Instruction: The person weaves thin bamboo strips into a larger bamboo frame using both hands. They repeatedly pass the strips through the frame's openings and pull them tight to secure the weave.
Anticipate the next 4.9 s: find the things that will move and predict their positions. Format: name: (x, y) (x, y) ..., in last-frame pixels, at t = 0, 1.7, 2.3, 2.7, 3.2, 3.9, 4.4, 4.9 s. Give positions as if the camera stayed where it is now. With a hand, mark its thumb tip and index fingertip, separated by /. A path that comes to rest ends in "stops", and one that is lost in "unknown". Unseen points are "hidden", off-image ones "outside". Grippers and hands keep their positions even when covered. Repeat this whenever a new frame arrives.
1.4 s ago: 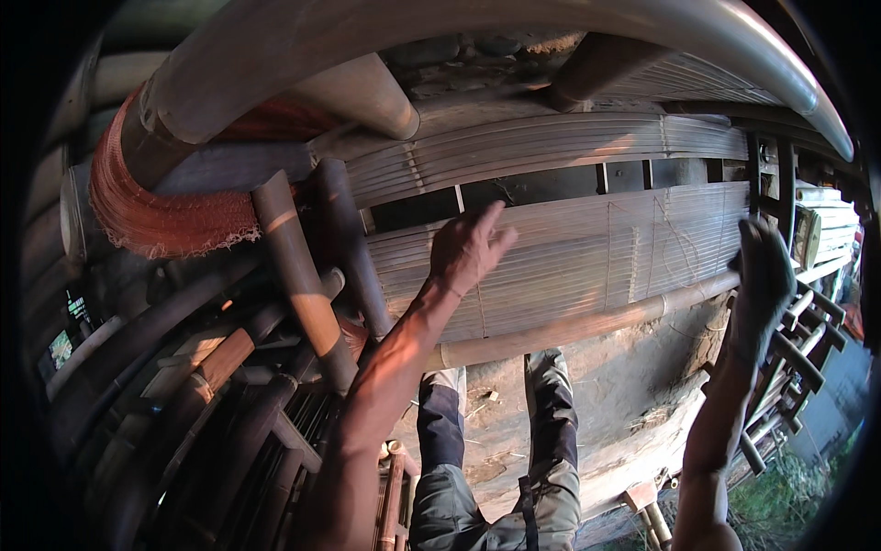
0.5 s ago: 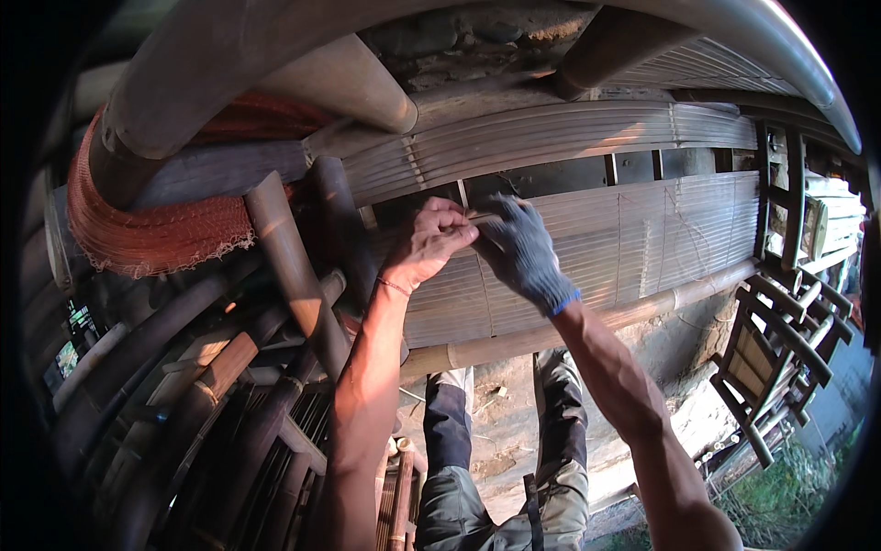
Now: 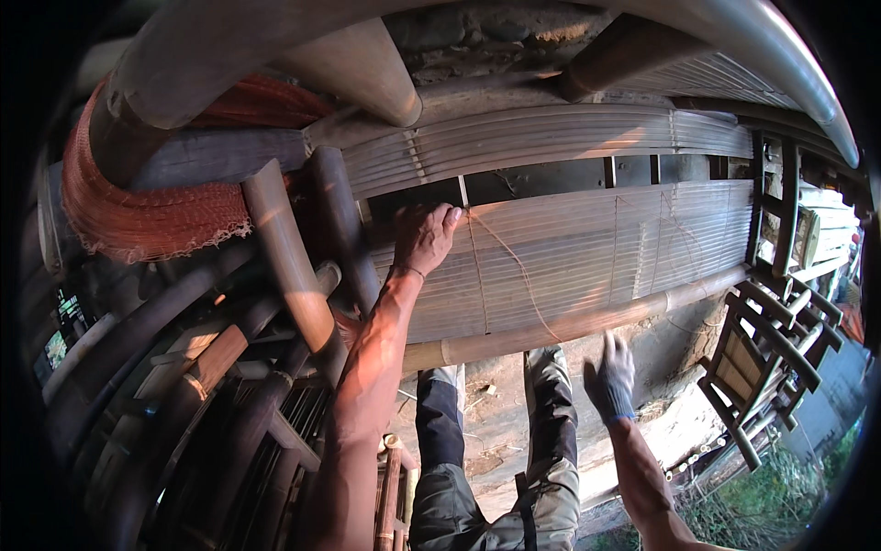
thin bamboo binding strip: (527, 285) hidden (548, 296) stops
thin bamboo binding strip: hidden (682, 244) (671, 235) (678, 212) (672, 237) (641, 276) (657, 209) (712, 204)
left hand: (464, 208)/(459, 214) (512, 230)/(515, 197) (633, 219)/(634, 216) (629, 214)/(629, 205) (576, 181)/(578, 171) (598, 196)/(582, 200) (595, 198)/(584, 192) (596, 199)/(584, 201)
right hand: (591, 361)/(607, 338) (626, 332)/(633, 331) (680, 283)/(698, 259) (718, 238)/(710, 232) (595, 184)/(593, 184) (682, 347)/(688, 343) (618, 221)/(622, 223) (724, 209)/(713, 223)

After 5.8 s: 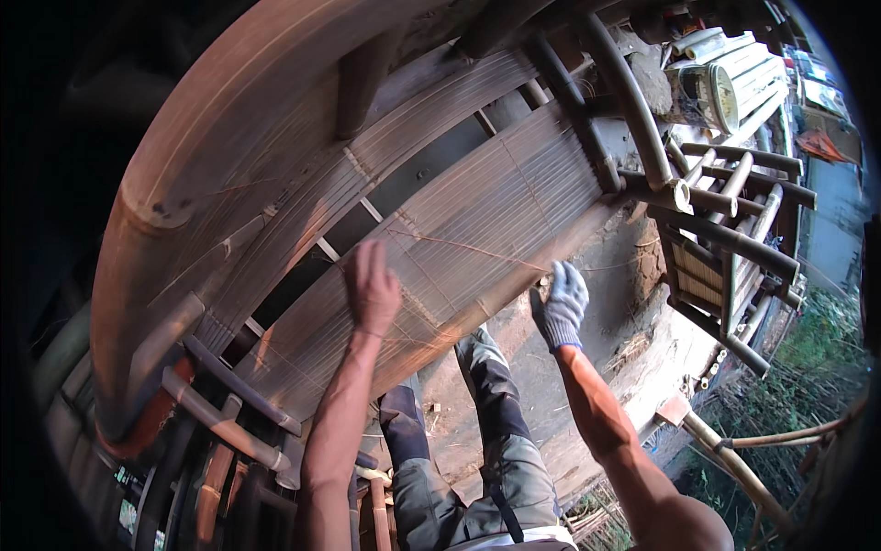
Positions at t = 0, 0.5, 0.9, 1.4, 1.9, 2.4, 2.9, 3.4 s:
thin bamboo binding strip: (482, 252) (457, 180) (460, 196) (467, 239) (518, 253) (385, 221) (413, 233) (454, 251)
left hand: (387, 271)/(384, 241) (356, 241)/(354, 223) (376, 221)/(373, 211) (368, 225)/(376, 228) (383, 233)/(381, 237) (393, 227)/(390, 227) (397, 225)/(395, 229) (383, 233)/(374, 227)
right hand: (535, 296)/(555, 271) (560, 153)/(557, 156) (388, 209)/(390, 207) (583, 281)/(583, 277) (645, 268)/(642, 246) (414, 237)/(428, 239) (449, 244)/(458, 244) (511, 274)/(507, 278)

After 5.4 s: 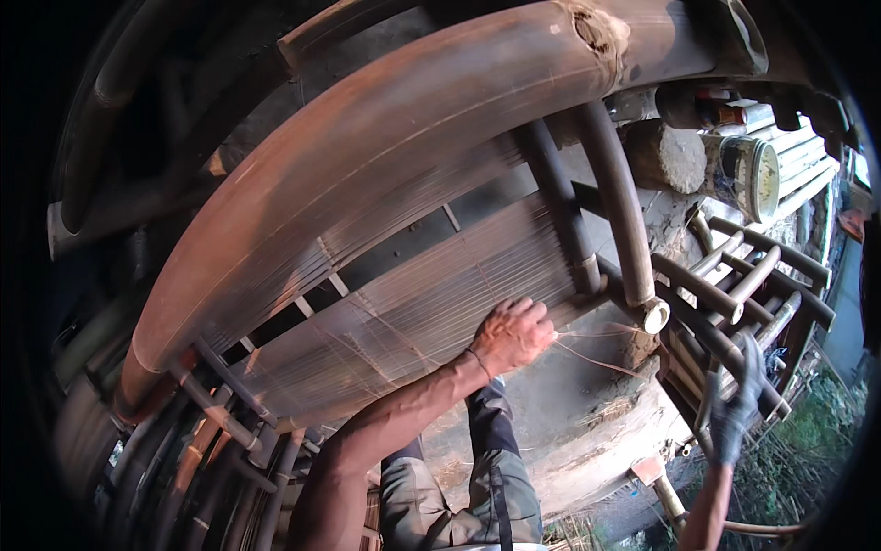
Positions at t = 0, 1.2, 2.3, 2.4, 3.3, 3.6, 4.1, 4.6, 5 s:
thin bamboo binding strip: (606, 361) (479, 259) (475, 245) (498, 223) hidden hidden (492, 276) (504, 211) (450, 212)
long bamboo slat: hidden hidden hidden hidden (407, 221) (411, 239) (378, 271) stops
left hand: (553, 328)/(537, 329) (464, 257)/(463, 256) (451, 241)/(449, 240) (449, 239)/(447, 239) (365, 277)/(341, 260) (368, 279)/(359, 277) (436, 307)/(405, 259) (409, 247)/(417, 233) (449, 217)/(445, 203)
right hand: (720, 371)/(751, 344) (489, 269)/(486, 249) (492, 242)/(491, 247) (589, 190)/(569, 203) (492, 223)/(483, 191) (465, 223)/(466, 197) (606, 290)/(598, 271) (618, 189)/(617, 180) (455, 214)/(457, 214)

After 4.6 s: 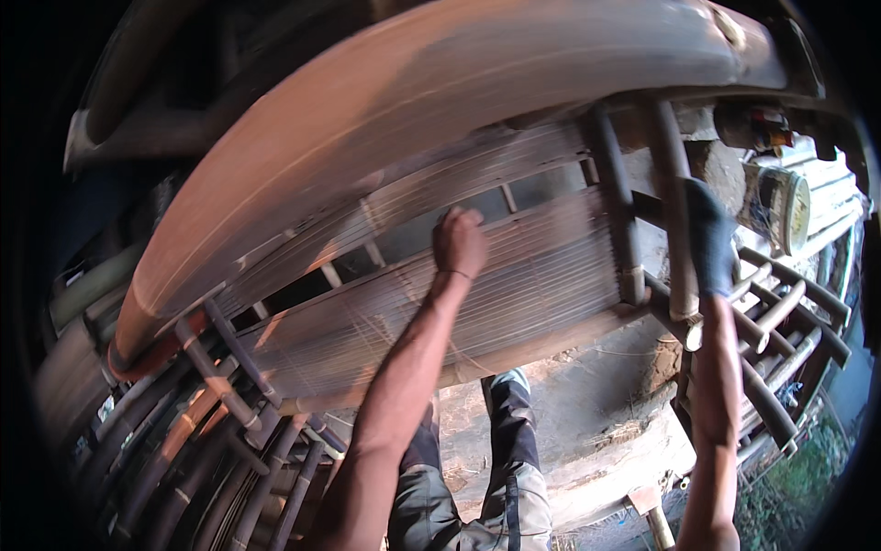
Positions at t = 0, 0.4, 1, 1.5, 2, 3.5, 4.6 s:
thin bamboo binding strip: hidden hidden hidden hidden hidden (437, 315) (401, 245)
thin bamboo binding strip: (578, 204) (514, 199) (586, 258) (566, 242) (603, 208) hidden hidden
left hand: (470, 226)/(480, 214) (513, 204)/(510, 190) (511, 215)/(501, 210) (510, 214)/(503, 223) (509, 217)/(504, 221) (437, 312)/(440, 307) (393, 252)/(393, 245)
right hand: (691, 201)/(690, 193) (519, 203)/(519, 204) (668, 294)/(663, 286) (568, 246)/(586, 217) (663, 200)/(644, 198) (431, 334)/(435, 331) (414, 248)/(417, 248)

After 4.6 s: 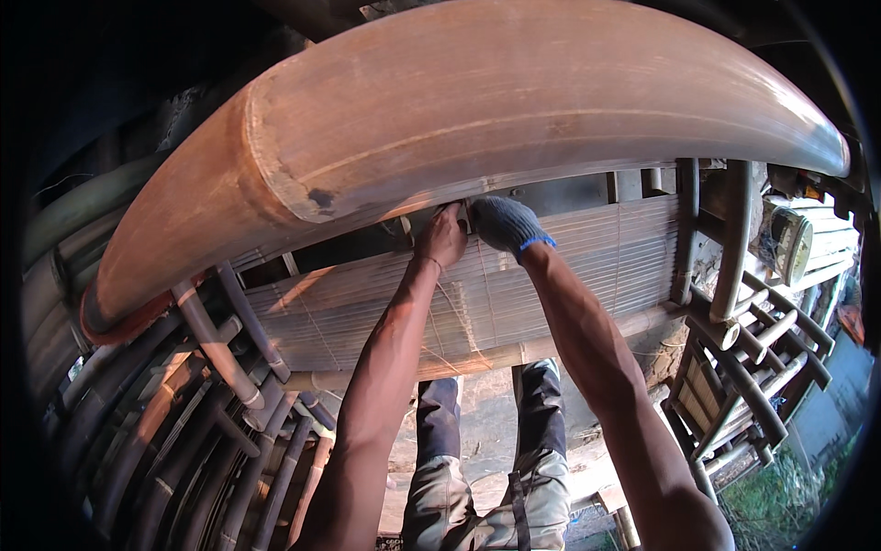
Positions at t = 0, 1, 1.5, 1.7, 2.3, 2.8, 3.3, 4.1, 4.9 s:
thin bamboo binding strip: (451, 315) (451, 315) (451, 315) (451, 315) (451, 315) (451, 315) (460, 363) (396, 235) (398, 232)
thin bamboo binding strip: (468, 214) (572, 320) (499, 234) (477, 247) (469, 256) (576, 283) (543, 293) stops
left hand: (462, 220)/(458, 212) (465, 237)/(463, 241) (474, 234)/(473, 229) (470, 233)/(468, 235) (468, 232)/(466, 237) (448, 257)/(453, 225) (448, 328)/(466, 309) (404, 243)/(400, 234) (398, 238)/(407, 240)
right hand: (485, 218)/(486, 219) (683, 408)/(688, 398) (497, 248)/(506, 246) (485, 260)/(488, 279) (462, 270)/(469, 283) (682, 306)/(681, 314) (489, 373)/(482, 374) (413, 249)/(408, 228) (387, 287)/(414, 285)

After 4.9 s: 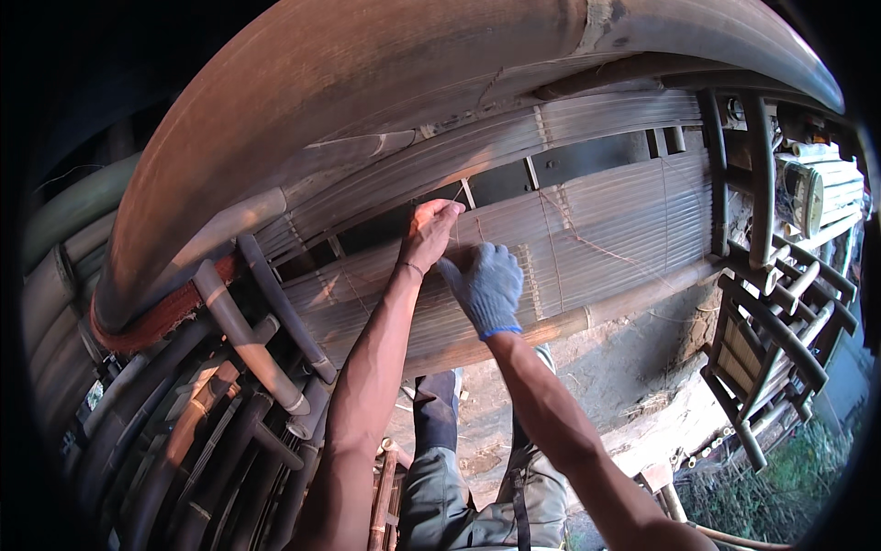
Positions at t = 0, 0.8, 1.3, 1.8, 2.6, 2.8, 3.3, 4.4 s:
thin bamboo binding strip: (491, 325) (491, 325) (491, 325) (526, 335) (347, 236) (334, 248) (340, 245) (360, 309)
thin bamboo binding strip: (458, 197) (511, 211) (515, 261) (524, 249) stops
left hand: (457, 205)/(464, 210) (478, 246)/(463, 217) (489, 248)/(469, 210) (503, 338)/(499, 337) (336, 259)/(332, 268) (332, 252)/(325, 246) (346, 270)/(350, 269) (381, 294)/(357, 261)
right hand: (447, 259)/(474, 255) (577, 173)/(552, 194) (546, 284)/(549, 299) (619, 307)/(647, 285) (395, 226)/(401, 225) (374, 230)/(379, 232) (353, 269)/(345, 245) (338, 358)/(350, 363)

